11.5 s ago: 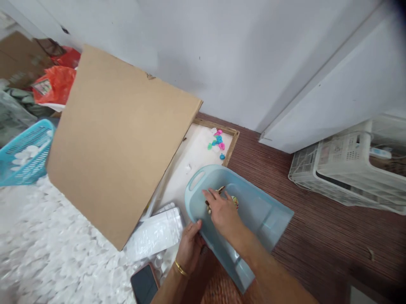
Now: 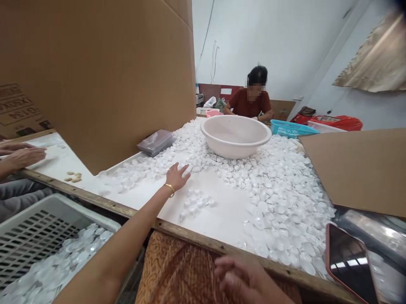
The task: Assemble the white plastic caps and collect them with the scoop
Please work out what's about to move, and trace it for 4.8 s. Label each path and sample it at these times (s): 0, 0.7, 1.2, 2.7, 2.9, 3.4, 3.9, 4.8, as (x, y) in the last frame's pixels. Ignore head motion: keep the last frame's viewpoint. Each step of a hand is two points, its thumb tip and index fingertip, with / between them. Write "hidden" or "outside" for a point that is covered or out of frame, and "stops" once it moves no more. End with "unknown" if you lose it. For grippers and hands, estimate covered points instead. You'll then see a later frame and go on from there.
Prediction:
left hand: (189, 173)/(187, 165) (188, 177)/(188, 173) (191, 180)/(191, 177) (213, 183)/(215, 183) (207, 179)/(207, 179) (216, 190)/(218, 181) (219, 187)/(224, 181) (218, 186)/(218, 190)

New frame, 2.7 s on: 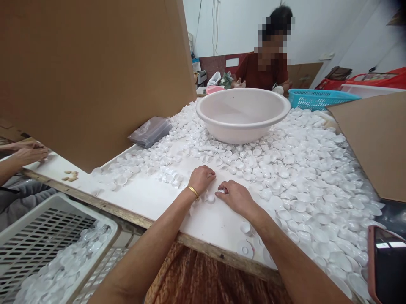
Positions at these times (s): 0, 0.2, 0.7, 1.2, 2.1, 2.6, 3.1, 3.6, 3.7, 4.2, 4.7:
left hand: (212, 175)/(214, 175) (205, 171)/(205, 172) (217, 183)/(219, 172) (219, 180)/(225, 172) (218, 179)/(219, 183) (194, 175)/(194, 173) (214, 175)/(213, 168) (168, 182)/(169, 178) (167, 181)/(167, 178) (207, 172)/(205, 171) (162, 197)/(161, 200)
right hand: (218, 192)/(219, 190) (219, 192)/(220, 190) (219, 191)/(221, 185) (226, 190)/(233, 181) (228, 190)/(226, 180) (223, 191)/(220, 179) (222, 192)/(219, 182) stops

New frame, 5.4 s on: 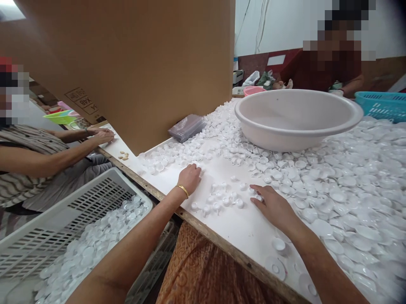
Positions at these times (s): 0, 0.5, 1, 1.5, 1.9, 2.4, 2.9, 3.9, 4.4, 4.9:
white plastic cap: hidden hidden hidden hidden hidden hidden hidden hidden (240, 205) (258, 209)
left hand: (198, 178)/(200, 174) (203, 194)/(200, 190) (211, 166)/(210, 165) (219, 163)/(218, 156) (229, 171)/(228, 169) (211, 159)/(212, 156) (210, 171)/(208, 175) (257, 208)/(257, 214) (240, 202)/(240, 205) (253, 217)/(256, 215)
right hand: (255, 196)/(251, 187) (256, 197)/(251, 186) (255, 197)/(251, 186) (255, 196)/(251, 185) (255, 196)/(251, 185) (256, 196)/(251, 185) (269, 189)/(268, 180) (275, 243)/(269, 237) (257, 201)/(261, 204) (259, 207)/(258, 206)

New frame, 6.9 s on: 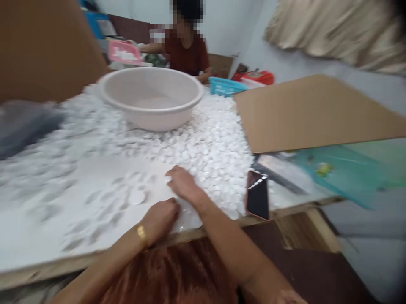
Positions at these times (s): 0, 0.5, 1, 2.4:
white plastic cap: hidden (153, 174) (169, 182) (170, 180)
left hand: (174, 213)/(175, 221) (149, 175)/(151, 180) (162, 184)/(167, 184) (164, 182)/(169, 181)

